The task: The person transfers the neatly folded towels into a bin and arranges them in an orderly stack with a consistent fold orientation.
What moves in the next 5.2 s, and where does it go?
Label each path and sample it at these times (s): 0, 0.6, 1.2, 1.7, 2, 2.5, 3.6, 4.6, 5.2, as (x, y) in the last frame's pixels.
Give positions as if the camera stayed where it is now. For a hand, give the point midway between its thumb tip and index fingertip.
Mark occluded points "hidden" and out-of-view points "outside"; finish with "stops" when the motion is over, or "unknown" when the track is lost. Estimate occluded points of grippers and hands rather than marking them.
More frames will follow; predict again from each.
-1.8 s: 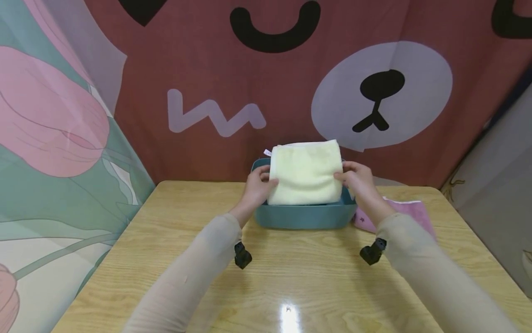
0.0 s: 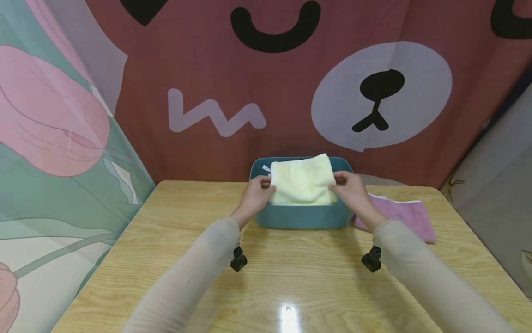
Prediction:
pale yellow folded towel: (303, 182) (295, 193) stops
left hand: (277, 183) (277, 182) (282, 183) (292, 192) (296, 198) (300, 212) (326, 232) (345, 233) (356, 231)
right hand: (334, 180) (332, 180) (343, 180) (359, 187) (370, 191) (392, 202) (415, 222) (429, 223) (436, 224)

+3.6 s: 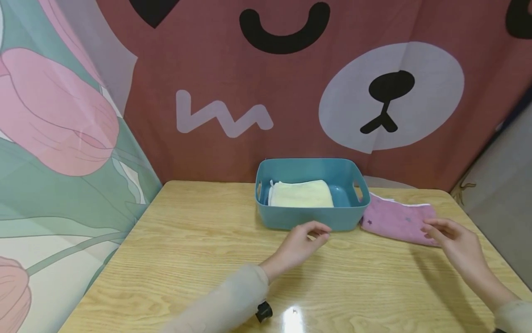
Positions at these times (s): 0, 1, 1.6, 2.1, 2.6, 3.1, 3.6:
left hand: (334, 234) (353, 236) (364, 234) (373, 233) (381, 228) (388, 220) (395, 213)
right hand: (425, 226) (440, 227) (447, 228) (452, 225) (449, 219) stops

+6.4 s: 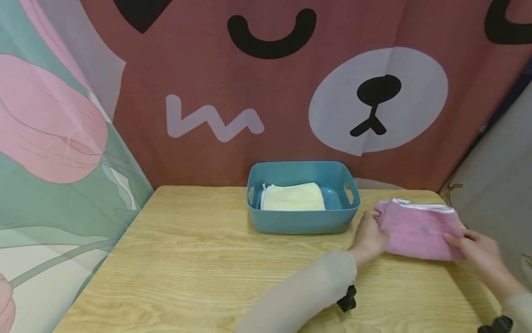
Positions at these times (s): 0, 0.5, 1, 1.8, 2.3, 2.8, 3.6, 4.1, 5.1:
pink folded towel: (419, 231) (429, 234) (426, 238) (398, 238) (379, 236) (355, 234) (327, 228) (315, 218) (305, 195)
left hand: (386, 226) (399, 229) (395, 238) (358, 237) (337, 233) (314, 231) (287, 225) (273, 216) (267, 191)
right hand: (458, 230) (459, 233) (457, 235) (432, 236) (411, 237) (389, 232) (360, 226) (350, 212) (339, 195)

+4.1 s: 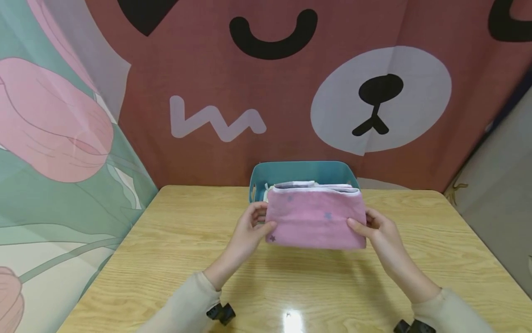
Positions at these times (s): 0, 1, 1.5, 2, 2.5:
pink folded towel: (316, 217) (306, 195) (306, 184) stops
left hand: (275, 215) (269, 191) (272, 182) (275, 179) (277, 182)
right hand: (351, 212) (341, 195) (341, 184) stops

